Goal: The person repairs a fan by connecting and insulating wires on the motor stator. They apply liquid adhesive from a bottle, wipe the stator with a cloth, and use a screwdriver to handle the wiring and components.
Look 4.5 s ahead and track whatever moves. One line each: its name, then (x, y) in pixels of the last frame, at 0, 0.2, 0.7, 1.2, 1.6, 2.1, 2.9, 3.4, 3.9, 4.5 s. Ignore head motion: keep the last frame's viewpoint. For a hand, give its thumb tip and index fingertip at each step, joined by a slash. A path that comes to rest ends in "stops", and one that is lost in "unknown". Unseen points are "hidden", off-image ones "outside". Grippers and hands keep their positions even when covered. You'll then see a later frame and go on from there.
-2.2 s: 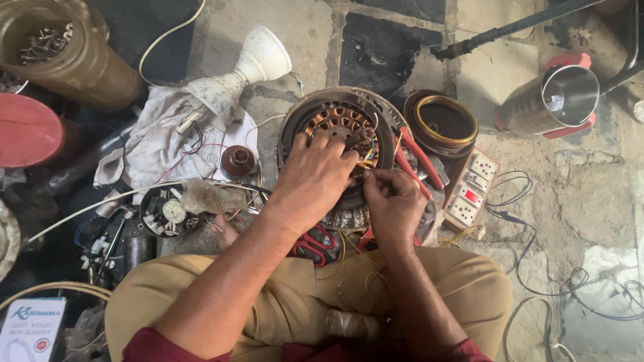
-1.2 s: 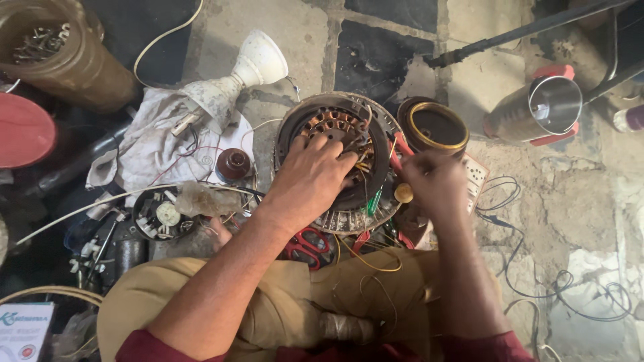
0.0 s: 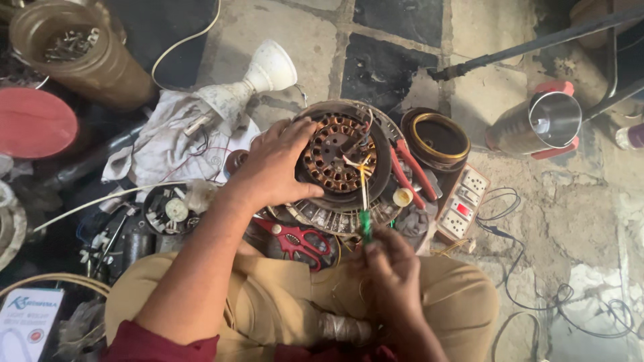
green-handled screwdriver: (365, 217) (348, 211) (352, 224) (379, 234) (439, 220) (449, 212) (401, 103) (395, 100) stops
left hand: (319, 195)/(309, 122) (313, 185)/(311, 120) (341, 204)/(347, 174) (337, 209)/(333, 202) (328, 194)/(311, 141) (316, 182)/(314, 157) (332, 198)/(310, 127) stops
right hand: (373, 242)/(371, 224) (354, 239)/(360, 212) (367, 238)/(364, 210) (392, 246)/(387, 226) (444, 236)/(435, 222) (456, 222)/(453, 209) (399, 108)/(399, 99) (389, 110)/(390, 99) (388, 112)/(390, 101) (384, 116)/(392, 104)

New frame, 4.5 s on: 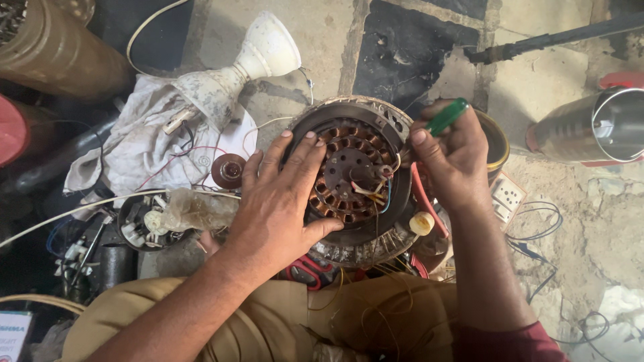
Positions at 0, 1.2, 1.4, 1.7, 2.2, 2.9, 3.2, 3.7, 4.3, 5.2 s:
green-handled screwdriver: (434, 126) (433, 132) (436, 134) (442, 135) (432, 140) (440, 151) (430, 152) (432, 164) (438, 176) (371, 156)
right hand: (415, 132)/(427, 114) (411, 140)/(428, 123) (413, 140)/(431, 122) (419, 142)/(438, 122) (406, 153)/(427, 133) (415, 159)/(439, 137) (406, 162)/(429, 140) (406, 171)/(431, 153) (418, 167)/(450, 161) (369, 185)/(377, 166)

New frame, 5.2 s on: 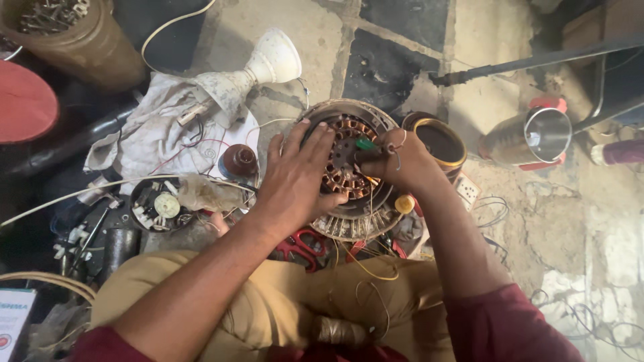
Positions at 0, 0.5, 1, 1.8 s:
green-handled screwdriver: (365, 147) (412, 177) (389, 197) (377, 198)
left hand: (342, 201)/(329, 129) (358, 197)/(345, 150) (361, 197)/(364, 189) (357, 212)/(359, 197)
right hand: (365, 170)/(369, 156) (389, 181)/(391, 181) (373, 202)/(387, 195) (364, 220)/(354, 179)

